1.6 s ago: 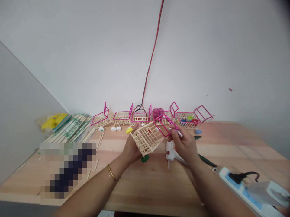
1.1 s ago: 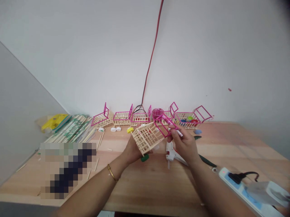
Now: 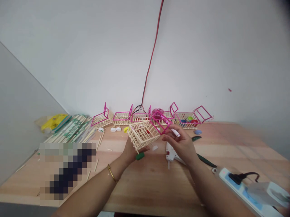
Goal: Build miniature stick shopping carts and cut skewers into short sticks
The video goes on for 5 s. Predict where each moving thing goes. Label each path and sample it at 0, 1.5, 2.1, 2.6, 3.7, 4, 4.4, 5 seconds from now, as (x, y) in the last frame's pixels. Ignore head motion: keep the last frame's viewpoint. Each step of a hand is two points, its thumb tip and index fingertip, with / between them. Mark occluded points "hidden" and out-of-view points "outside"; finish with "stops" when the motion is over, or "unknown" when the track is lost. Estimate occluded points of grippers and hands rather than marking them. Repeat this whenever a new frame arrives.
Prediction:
stick shopping cart with yellow and green wheels: (145, 134) (155, 143) (150, 145) (150, 145) (150, 145) (150, 145) (152, 150) (149, 148)
white and pink paintbrush: (170, 128) (170, 129) (171, 126) (167, 113) (176, 118) (182, 127) (181, 131) (186, 136)
right hand: (165, 136)/(168, 128) (166, 132)/(166, 129) (171, 129)/(168, 124) (170, 113)/(166, 112) (181, 118)/(175, 115) (182, 127)/(179, 125) (181, 133)/(179, 127) (185, 141)/(184, 131)

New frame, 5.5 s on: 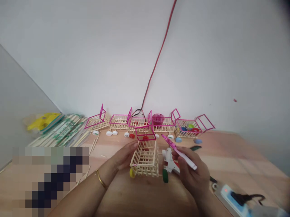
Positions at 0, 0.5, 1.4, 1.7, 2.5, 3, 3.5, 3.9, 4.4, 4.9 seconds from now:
stick shopping cart with yellow and green wheels: (146, 156) (145, 156) (148, 160) (149, 160) (149, 161) (149, 161) (150, 163) (151, 163) (153, 157) (153, 159)
white and pink paintbrush: (179, 153) (178, 151) (175, 151) (175, 151) (177, 151) (179, 151) (177, 155) (175, 155) (170, 156) (171, 156)
left hand: (139, 144)/(147, 144) (140, 144)/(148, 144) (141, 149)/(148, 147) (142, 150)/(148, 147) (142, 151)/(148, 149) (142, 151)/(147, 149) (143, 152)/(148, 149) (143, 153)/(149, 148) (144, 158)/(150, 144) (144, 155)/(149, 147)
right hand: (178, 157)/(176, 149) (177, 156)/(175, 148) (175, 155)/(172, 149) (175, 153)/(172, 148) (176, 153)/(174, 149) (178, 153)/(175, 149) (175, 155)/(173, 151) (174, 157)/(171, 152) (170, 159)/(167, 153) (171, 159)/(168, 153)

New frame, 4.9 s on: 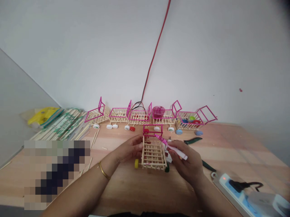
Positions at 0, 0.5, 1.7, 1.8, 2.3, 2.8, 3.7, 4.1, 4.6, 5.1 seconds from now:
stick shopping cart with yellow and green wheels: (153, 151) (153, 154) (152, 156) (153, 156) (153, 156) (153, 156) (153, 156) (153, 156) (154, 161) (155, 161)
white and pink paintbrush: (171, 147) (171, 147) (167, 149) (166, 149) (161, 153) (170, 151) (187, 145) (188, 145) (166, 151) (165, 149)
left hand: (144, 147)/(150, 139) (144, 147)/(150, 141) (146, 149)/(151, 142) (147, 149)/(151, 143) (147, 149)/(152, 144) (147, 149)/(151, 143) (147, 149)/(150, 144) (147, 149)/(151, 144) (148, 153)/(153, 148) (148, 154)/(154, 147)
right hand: (171, 150)/(168, 145) (171, 150)/(168, 145) (167, 151)/(164, 146) (166, 152)/(163, 146) (161, 155)/(158, 151) (169, 153)/(168, 148) (185, 145)/(184, 141) (185, 146)/(184, 141) (168, 156)/(164, 148) (167, 153)/(163, 146)

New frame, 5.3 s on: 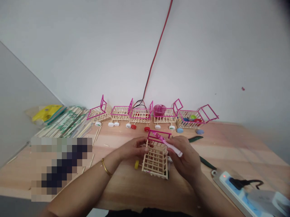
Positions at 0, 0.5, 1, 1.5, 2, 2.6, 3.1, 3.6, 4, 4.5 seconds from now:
white and pink paintbrush: (168, 145) (167, 146) (166, 147) (168, 146) (164, 150) (161, 151) (158, 151) (158, 151) (159, 152) (166, 147)
right hand: (169, 148)/(165, 141) (168, 149)/(164, 142) (168, 151)/(164, 144) (170, 150)/(168, 143) (165, 152)/(161, 147) (162, 154)/(159, 148) (159, 154)/(156, 148) (159, 154)/(156, 148) (161, 153)/(158, 149) (166, 150)/(165, 146)

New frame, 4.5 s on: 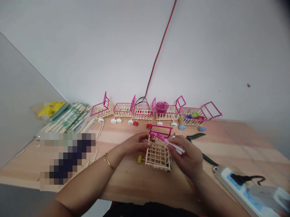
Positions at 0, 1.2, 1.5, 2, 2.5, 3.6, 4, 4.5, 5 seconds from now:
stick shopping cart with yellow and green wheels: (158, 151) (158, 149) (158, 146) (156, 139) (157, 140) (156, 138) (154, 137) (150, 134) (152, 135)
white and pink paintbrush: (169, 143) (171, 141) (172, 142) (176, 137) (170, 137) (167, 140) stops
left hand: (152, 145)/(156, 140) (151, 142)/(155, 139) (151, 140)/(155, 136) (151, 136)/(152, 125) (150, 137)/(150, 125) (149, 137)/(149, 126) (149, 137)/(149, 125) (144, 130)/(147, 123) (145, 130)/(148, 124)
right hand: (169, 145)/(167, 142) (171, 143)/(169, 141) (172, 143)/(170, 140) (178, 141)/(175, 136) (171, 144)/(168, 139) (168, 142)/(166, 139) (168, 143)/(167, 138) (170, 141)/(169, 136) (172, 142)/(169, 137)

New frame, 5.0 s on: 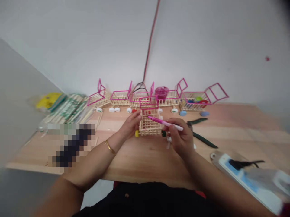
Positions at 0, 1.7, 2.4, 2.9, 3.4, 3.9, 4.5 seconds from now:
stick shopping cart with yellow and green wheels: (150, 121) (155, 122) (155, 125) (154, 124) (155, 124) (152, 119) (153, 121)
white and pink paintbrush: (165, 123) hidden (171, 120) (171, 120) (172, 119) (183, 115) (185, 118)
left hand: (142, 117)/(146, 111) (146, 137)/(143, 105) (152, 146)/(144, 108) (152, 142)/(145, 109) (153, 143)/(146, 107) (151, 136)/(143, 105) (150, 136)/(147, 108)

